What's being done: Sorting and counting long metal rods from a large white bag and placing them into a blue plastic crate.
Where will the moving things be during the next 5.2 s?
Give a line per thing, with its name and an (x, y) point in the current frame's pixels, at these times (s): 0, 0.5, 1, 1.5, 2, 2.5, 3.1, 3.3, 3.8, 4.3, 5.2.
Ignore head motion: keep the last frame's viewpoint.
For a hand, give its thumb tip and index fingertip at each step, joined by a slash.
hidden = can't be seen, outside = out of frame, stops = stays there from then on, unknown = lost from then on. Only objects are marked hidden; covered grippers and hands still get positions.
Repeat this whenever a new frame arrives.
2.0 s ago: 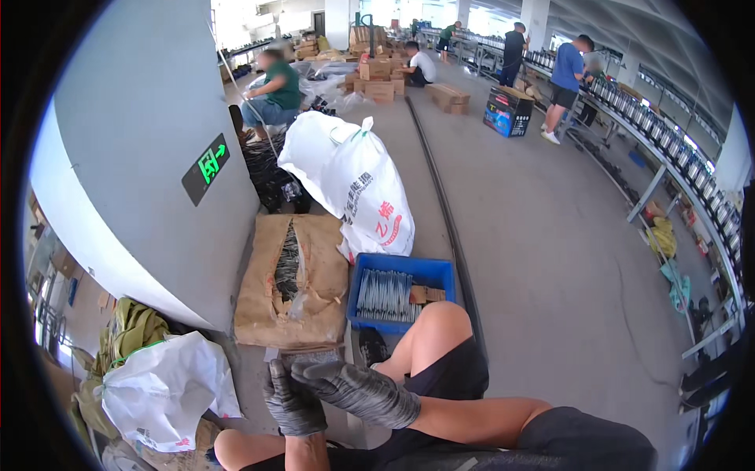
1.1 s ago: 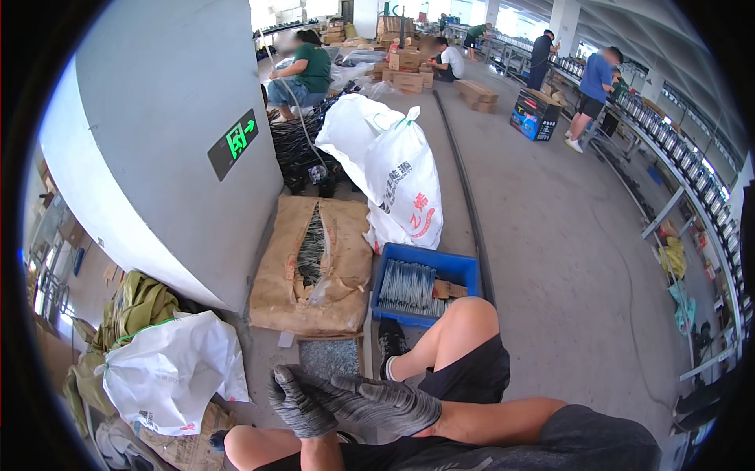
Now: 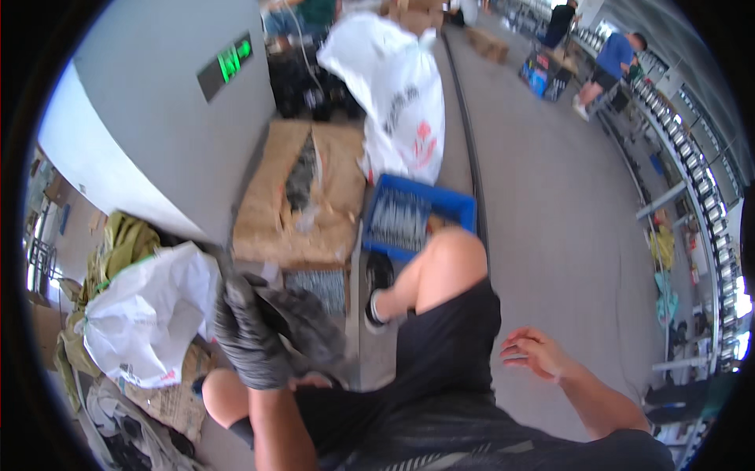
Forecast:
grey knit work glove: (301, 323) (309, 342) (294, 342) (299, 411) (391, 374) hidden hidden hidden hidden hidden hidden
left hand: (237, 286)/(262, 291) (249, 293)/(264, 290) (241, 291)/(256, 291) (254, 370)/(251, 355) (401, 345)/(395, 351) (461, 383)/(467, 372) (460, 386)/(464, 382) (445, 386)/(445, 382) (441, 386)/(431, 371) (463, 402)/(457, 373) (474, 400)/(465, 376)
right hand: (515, 354)/(503, 351) (493, 461)/(484, 460) (479, 464)/(474, 463) (535, 410)/(537, 419) (434, 347)/(433, 347) (528, 388)/(520, 380) (503, 398)/(510, 386) (507, 397)/(512, 387) (513, 394)/(511, 380) (500, 393)/(500, 380) (510, 418)/(495, 406)

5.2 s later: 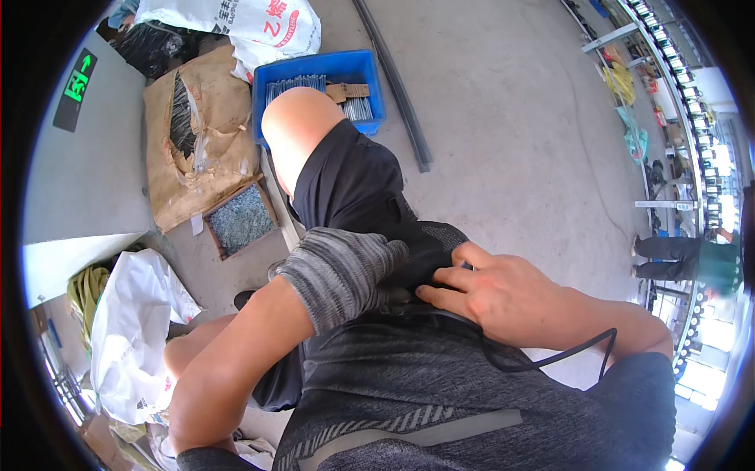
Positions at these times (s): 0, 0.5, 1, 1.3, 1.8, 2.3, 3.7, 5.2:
left hand: (405, 292)/(386, 262) (384, 251)/(375, 245) (392, 256)/(382, 249) (385, 245)/(374, 241) (380, 240)/(369, 238) (376, 241)/(365, 239) unknown
right hand: (461, 307)/(438, 293) (454, 313)/(444, 307) (423, 287)/(415, 257) (420, 292)/(406, 263) (413, 293)/(392, 257) (405, 297)/(376, 260) (393, 305)/(368, 262) (393, 303)/(375, 266)

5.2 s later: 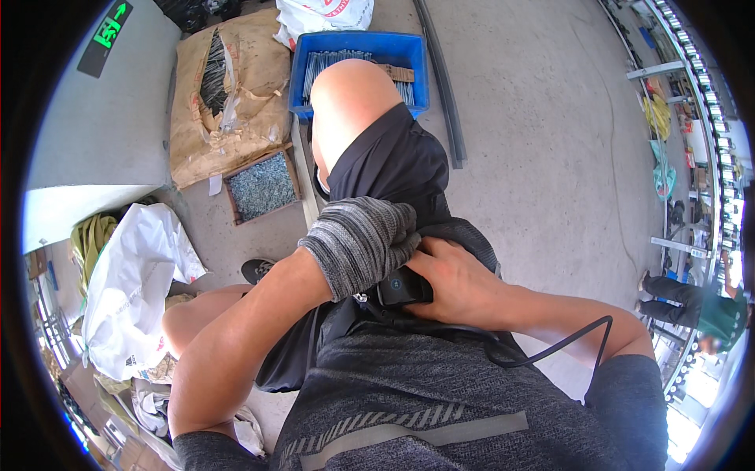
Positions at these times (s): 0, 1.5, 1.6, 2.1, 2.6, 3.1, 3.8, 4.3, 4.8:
left hand: (413, 238)/(400, 232) (350, 309)/(354, 288) (350, 309)/(349, 291) (332, 294)/(323, 275) (398, 299)/(386, 278) (432, 291)/(419, 272) (438, 305)/(430, 290) (409, 270)/(398, 250) (354, 225)/(342, 215)
right hand: (414, 302)/(402, 261) (467, 298)/(466, 288) (444, 296)/(444, 286) (370, 303)/(373, 289) (464, 272)/(458, 259) (482, 264)/(477, 248) (513, 289)/(513, 276) (433, 264)/(427, 231) (482, 291)/(488, 283)

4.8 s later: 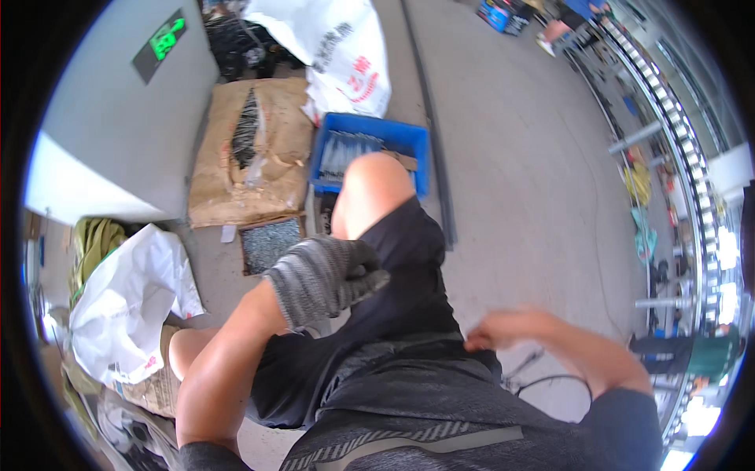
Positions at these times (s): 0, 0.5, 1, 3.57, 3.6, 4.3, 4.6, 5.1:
grey knit work glove: hidden hidden hidden (209, 196) (211, 197) (212, 211) (215, 185) (218, 193)
left hand: (380, 279)/(369, 272) (325, 250)/(319, 245) (201, 404)/(194, 382) (152, 194)/(159, 191) (158, 192)/(162, 192) (196, 215)/(199, 210) (234, 227)/(227, 208) (261, 224)/(255, 210)
right hand: (469, 351)/(474, 346) (499, 264)/(493, 265) (488, 275)/(484, 281) (238, 192)/(217, 190) (236, 188)/(218, 188) (238, 215)/(238, 218) (231, 183)/(248, 194) (206, 208)/(199, 206)

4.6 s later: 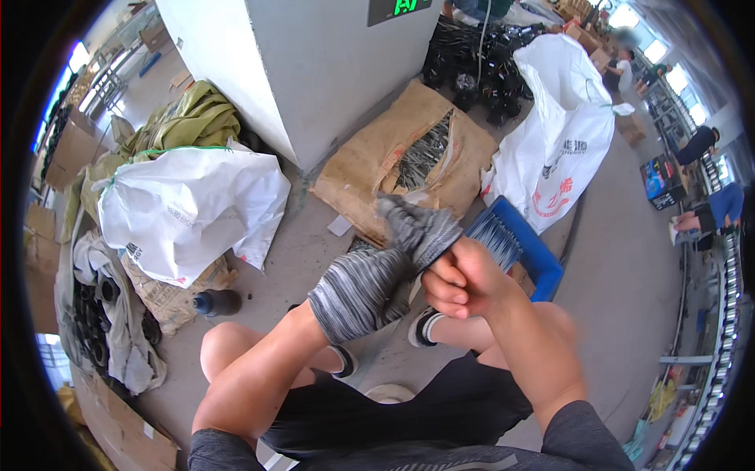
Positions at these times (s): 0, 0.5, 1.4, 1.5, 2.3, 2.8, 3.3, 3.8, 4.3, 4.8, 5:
bundle of long metal rods: hidden hidden hidden hidden hidden hidden hidden hidden (433, 176) (452, 145) (459, 117)
grey knit work glove: (419, 233) (413, 242) (394, 226) (406, 226) (416, 355) (420, 261) (432, 178) (427, 202) (440, 185) (456, 148) (468, 118)
left hand: (410, 294)/(415, 268) (440, 314)/(442, 295) (436, 313)/(431, 298) (421, 308)/(420, 292) (288, 323)/(302, 311) (328, 314)/(317, 310) (382, 299)/(374, 295) (378, 293)/(372, 286) (384, 296)/(378, 289) (385, 300)/(380, 293) (378, 293)/(374, 282)
right hand: (436, 246)/(452, 279) (384, 240)/(373, 226) (431, 157)/(355, 157) (458, 157)/(358, 153) (528, 248)/(337, 299) (355, 259)/(342, 273) (418, 179)/(419, 174) (415, 200)/(418, 193) (414, 171)/(424, 165) (457, 116)/(448, 124) (477, 85)/(468, 99)

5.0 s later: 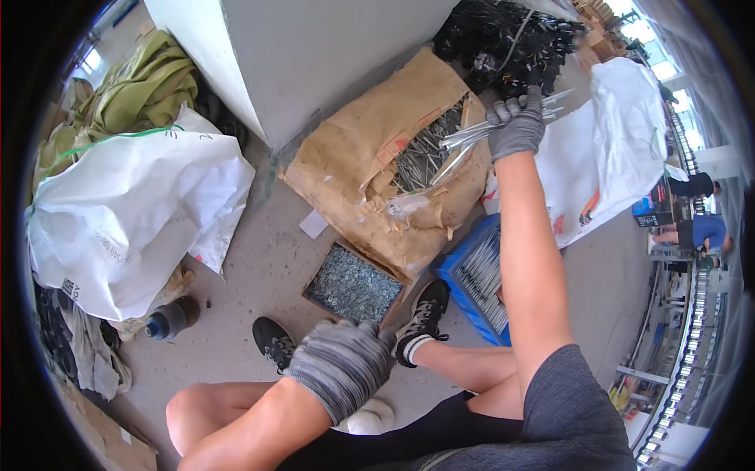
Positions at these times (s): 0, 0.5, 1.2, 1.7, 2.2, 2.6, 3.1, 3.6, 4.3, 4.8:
bundle of long metal rods: (505, 121) (622, 335) (501, 359) (498, 401) (444, 386) (450, 380) (463, 384) (482, 385) (508, 392) (464, 405)
grey knit work glove: (517, 126) (641, 339) (556, 421) (549, 409) (529, 393) (526, 388) (537, 377) (550, 380) (613, 344) (516, 411)
left hand: (385, 364)/(378, 342) (406, 301)/(498, 341) (379, 321)/(442, 291) (460, 461)/(478, 390) (449, 416)/(446, 408) (451, 404)/(452, 389) (452, 417)/(453, 398) (459, 417)/(457, 400) (456, 417)/(449, 405) (456, 398)/(458, 394)
right hand: (538, 88)/(524, 104) (708, 244)/(677, 293) (564, 393)/(526, 389) (507, 420)/(445, 404) (482, 387)/(455, 344) (517, 359)/(476, 313) (491, 370)/(469, 323) (500, 399)/(470, 329) (661, 264)/(636, 284) (428, 464)/(430, 428)

